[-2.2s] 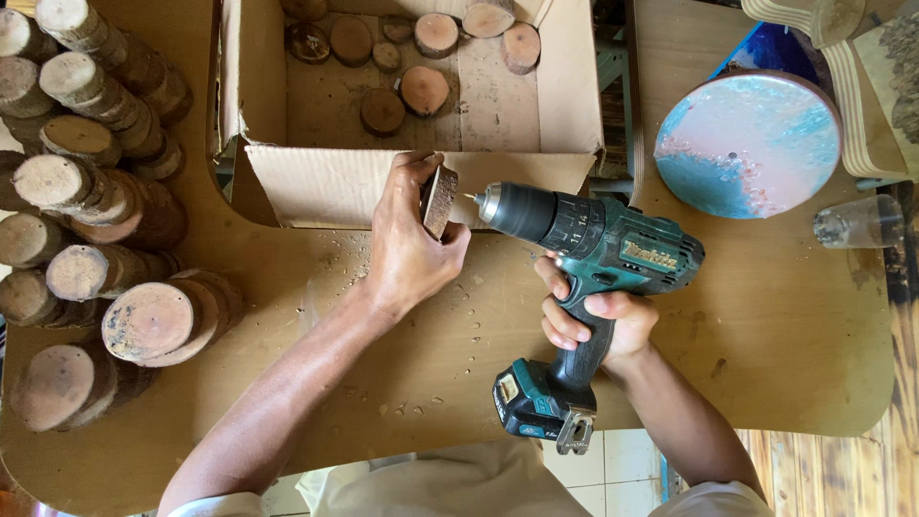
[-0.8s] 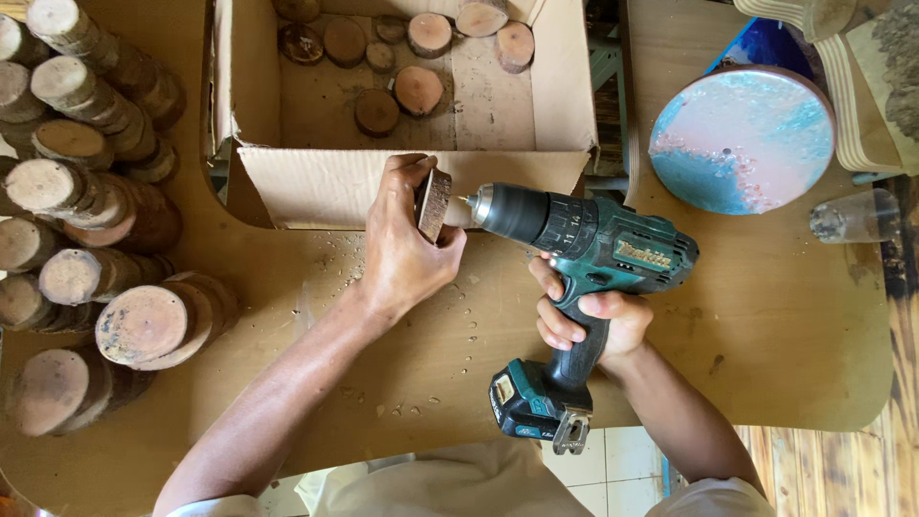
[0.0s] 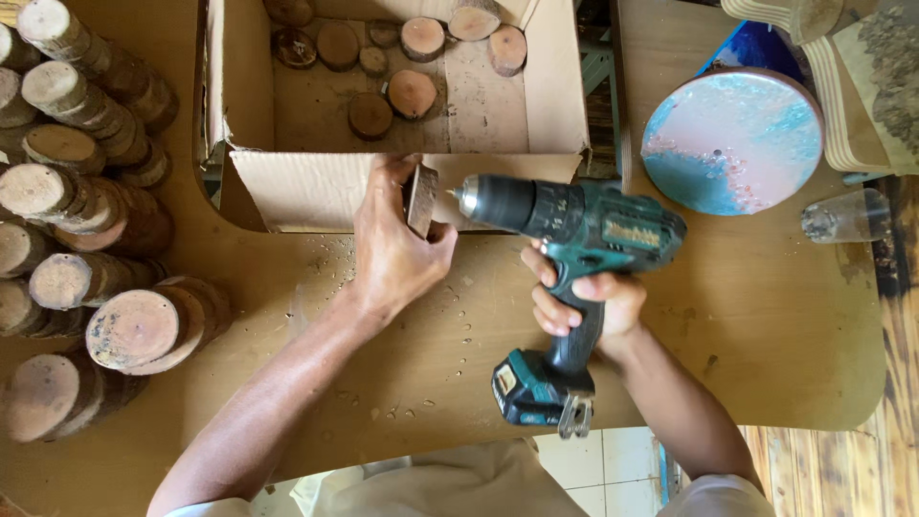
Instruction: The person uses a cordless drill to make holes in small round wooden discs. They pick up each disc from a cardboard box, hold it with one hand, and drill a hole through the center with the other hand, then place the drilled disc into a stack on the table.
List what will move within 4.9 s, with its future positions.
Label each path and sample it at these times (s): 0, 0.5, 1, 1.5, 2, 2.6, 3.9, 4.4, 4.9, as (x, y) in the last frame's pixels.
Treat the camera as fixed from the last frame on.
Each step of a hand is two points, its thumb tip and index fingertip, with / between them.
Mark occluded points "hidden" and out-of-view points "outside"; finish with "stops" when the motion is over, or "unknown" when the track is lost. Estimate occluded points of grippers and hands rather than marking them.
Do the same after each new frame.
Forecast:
teal cordless drill: (592, 230) (565, 186) (568, 189) (564, 188) (563, 199) (571, 202) (579, 203) (580, 202) (592, 203)
large pale wooden disc: (421, 200) (384, 175) (389, 178) (385, 179) (396, 190) (391, 181) (402, 180) (399, 184) (394, 180)
left hand: (430, 219)/(415, 157) (401, 201)/(374, 135) (401, 204)/(376, 135) (402, 207)/(377, 137) (409, 209)/(386, 141) (404, 205)/(383, 138) (418, 209)/(392, 139) (412, 212)/(386, 137) (408, 211)/(385, 136)
right hand: (584, 293)/(531, 244) (562, 251)/(500, 207) (562, 252)/(509, 220) (559, 253)/(513, 226) (555, 255)/(516, 243) (568, 259)/(523, 245) (573, 265)/(531, 249) (578, 265)/(534, 249) (589, 276)/(545, 257)

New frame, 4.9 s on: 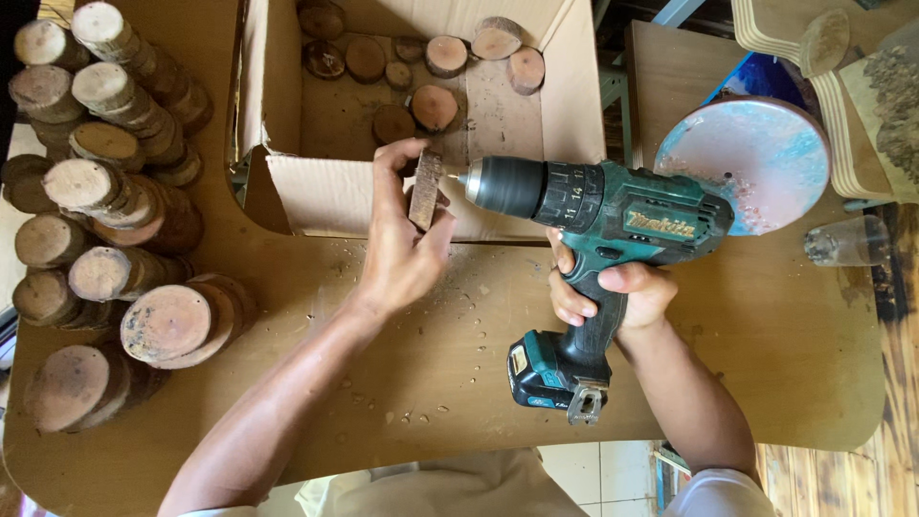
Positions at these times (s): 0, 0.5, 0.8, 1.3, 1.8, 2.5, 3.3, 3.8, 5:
teal cordless drill: (617, 218) (616, 221) (663, 221) (634, 254) (583, 250) (572, 258) (581, 256) stops
large pale wooden disc: (425, 190) (432, 194) (391, 171) (407, 189) (346, 300) (69, 378) (39, 394) stops
reddish wooden disc with bark: (434, 108) (434, 108) (434, 108) (434, 108) (434, 108) (434, 108) (434, 108) (434, 108) (408, 153)
left hand: (436, 220)/(421, 148) (443, 227)/(428, 154) (412, 197)/(399, 132) (448, 206)/(433, 151) (332, 318)/(346, 274) (112, 391)/outside (416, 90)/(387, 65) (418, 132)/(422, 91) (364, 133)/(403, 102)
right hand: (613, 288)/(569, 268) (607, 286)/(562, 266) (640, 289)/(593, 238) (636, 311)/(581, 277) (594, 298)/(543, 283) (579, 292)/(542, 279) (592, 301)/(540, 283) (585, 309)/(542, 282) (588, 307)/(539, 286)

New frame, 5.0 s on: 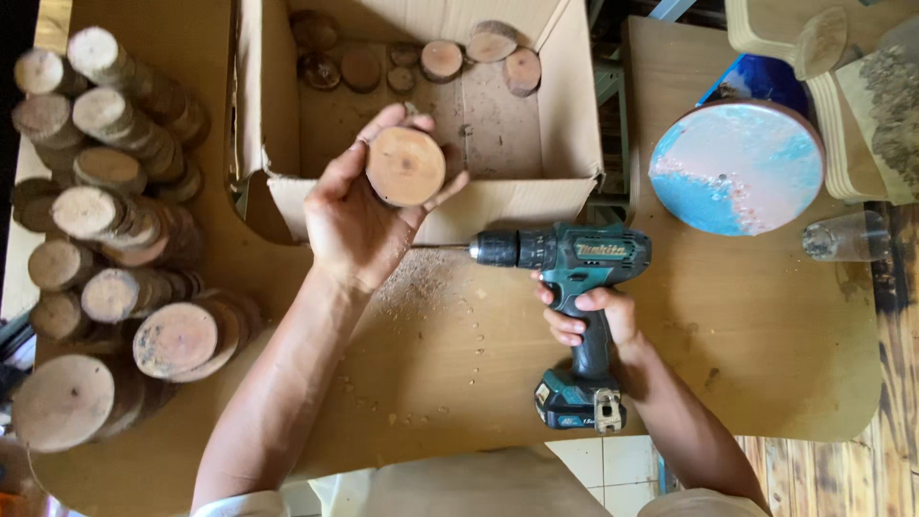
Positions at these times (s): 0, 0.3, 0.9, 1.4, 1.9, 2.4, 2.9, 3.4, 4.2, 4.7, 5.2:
teal cordless drill: (580, 256) (590, 268) (589, 260) (587, 256) (585, 256) (587, 256) (601, 255) (620, 251) (624, 276) (619, 316) (618, 295)
reddish wooden disc with bark: (405, 167) (386, 182) (383, 201) (387, 203) (386, 205) (388, 210) (402, 220) (421, 225) (414, 226) (409, 228) (405, 227)
left hand: (362, 149)/(399, 117) (342, 185)/(388, 129) (340, 179)/(398, 159) (347, 186)/(399, 161) (346, 189)/(398, 164) (344, 195)/(399, 168) (359, 205)/(417, 177) (379, 213)/(438, 181) (392, 219)/(403, 172) (392, 221)/(388, 174) (393, 223)/(382, 185)
right hand: (585, 306)/(539, 285) (589, 323)/(544, 298) (578, 325)/(543, 311) (578, 321)/(544, 307) (578, 323)/(543, 309) (579, 318)/(547, 304) (592, 317)/(555, 296) (609, 318)/(565, 293) (588, 336)/(552, 311) (565, 345)/(538, 333) (569, 343)/(542, 322)

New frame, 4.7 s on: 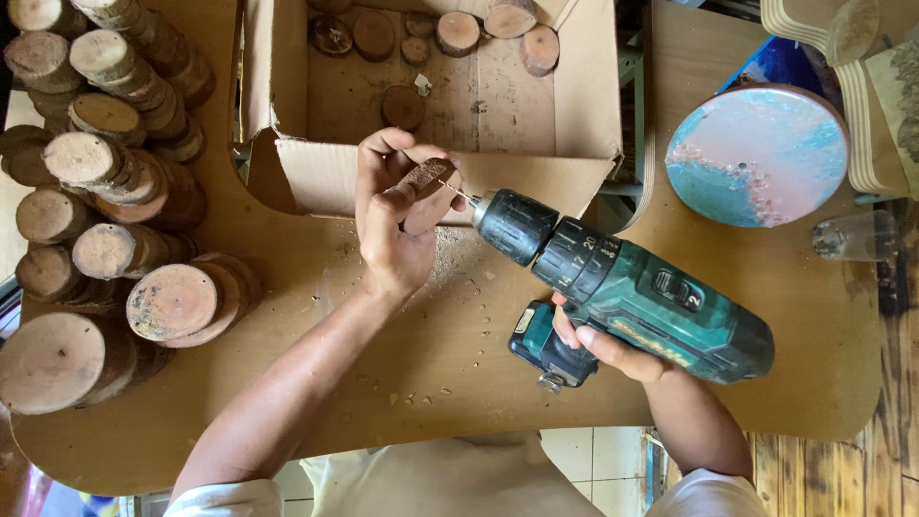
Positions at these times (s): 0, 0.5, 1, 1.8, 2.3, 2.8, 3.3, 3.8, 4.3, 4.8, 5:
teal cordless drill: (639, 299) (636, 279) (608, 217) (586, 200) (586, 205) (582, 207) (581, 207) (579, 208) (571, 213) (578, 217) (582, 220)
reddish wooden disc with bark: (427, 197) (422, 196) (409, 183) (388, 173) (390, 176) (391, 179) (391, 181) (393, 181) (404, 187) stops
left hand: (409, 189)/(405, 140) (410, 191)/(399, 150) (409, 183)/(384, 145) (390, 175)/(355, 139) (399, 181)/(359, 146) (400, 184)/(366, 148) (403, 190)/(369, 151) (398, 189)/(368, 155) (406, 194)/(378, 163) stops
right hand: (581, 327)/(554, 314) (582, 326)/(556, 304) (588, 277)/(554, 262) (575, 261)/(539, 243) (572, 267)/(538, 251) (570, 266)/(537, 252) (570, 269)/(536, 253) (567, 268)/(535, 255) (561, 266)/(525, 253) (566, 277)/(529, 261) (569, 281)/(533, 264)

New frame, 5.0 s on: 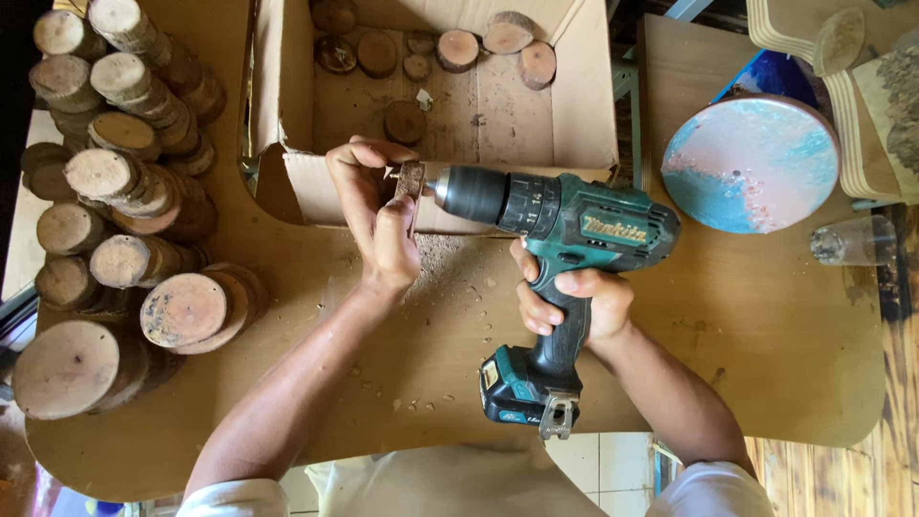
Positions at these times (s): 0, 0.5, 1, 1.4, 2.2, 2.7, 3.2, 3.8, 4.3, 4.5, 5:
teal cordless drill: (579, 227) (587, 228) (583, 228) (587, 229) (589, 255) (559, 258) (555, 262) (550, 261) (555, 259) stops
reddish wooden disc with bark: (408, 195) (406, 194) (411, 196) (406, 192) (383, 180) (418, 189) (192, 331) (106, 358) (92, 358) (81, 362) (52, 380)
left hand: (411, 202)/(380, 169) (407, 201)/(376, 165) (415, 210)/(387, 173) (408, 202)/(376, 164) (328, 157)/(367, 130) (380, 177)/(396, 157) (194, 357)/(135, 317) (124, 370)/(27, 331) (132, 355)/(30, 303) (142, 359)/(11, 300) (411, 226)/(374, 156)
right hand: (566, 286)/(532, 271) (575, 286)/(539, 270) (571, 289)/(535, 272) (578, 288)/(540, 272) (589, 306)/(539, 288) (568, 304)/(516, 292) (557, 308)/(524, 296) (554, 305)/(524, 291) (564, 305)/(526, 297) stops

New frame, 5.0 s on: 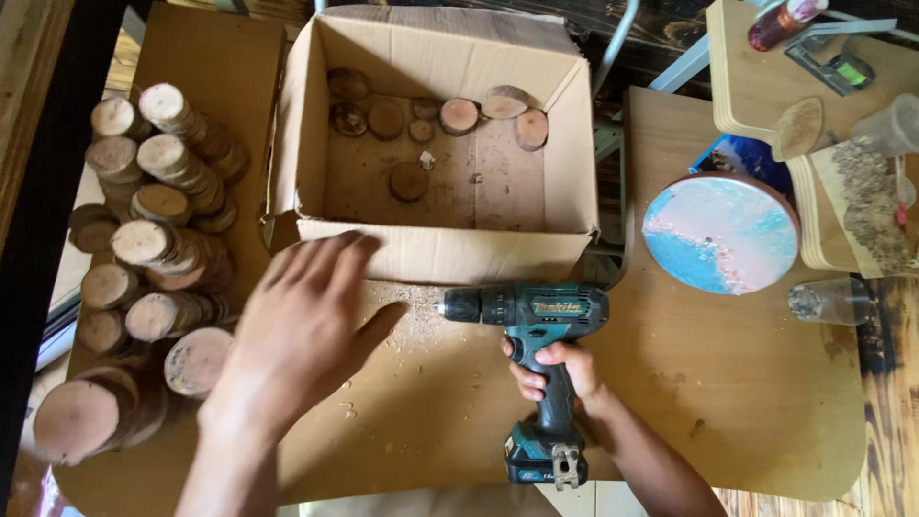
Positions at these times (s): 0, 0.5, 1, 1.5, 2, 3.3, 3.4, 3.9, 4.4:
teal cordless drill: (537, 312) (535, 313) (534, 308) (531, 310) (532, 313) (580, 299) stops
small wooden disc with bark: (458, 116) (458, 116) (461, 114) (474, 101) (439, 147) (407, 251) stops
left hand: (402, 302)/(372, 241) (446, 155)/(450, 117) (460, 140)/(441, 109) (477, 100)/(459, 96) (420, 172)/(455, 111) (381, 235)/(431, 211) stops
right hand: (543, 361)/(509, 356) (544, 357)/(505, 347) (545, 353)/(508, 348) (542, 355)/(506, 351) (541, 363)/(507, 354) (570, 363)/(536, 333) stops

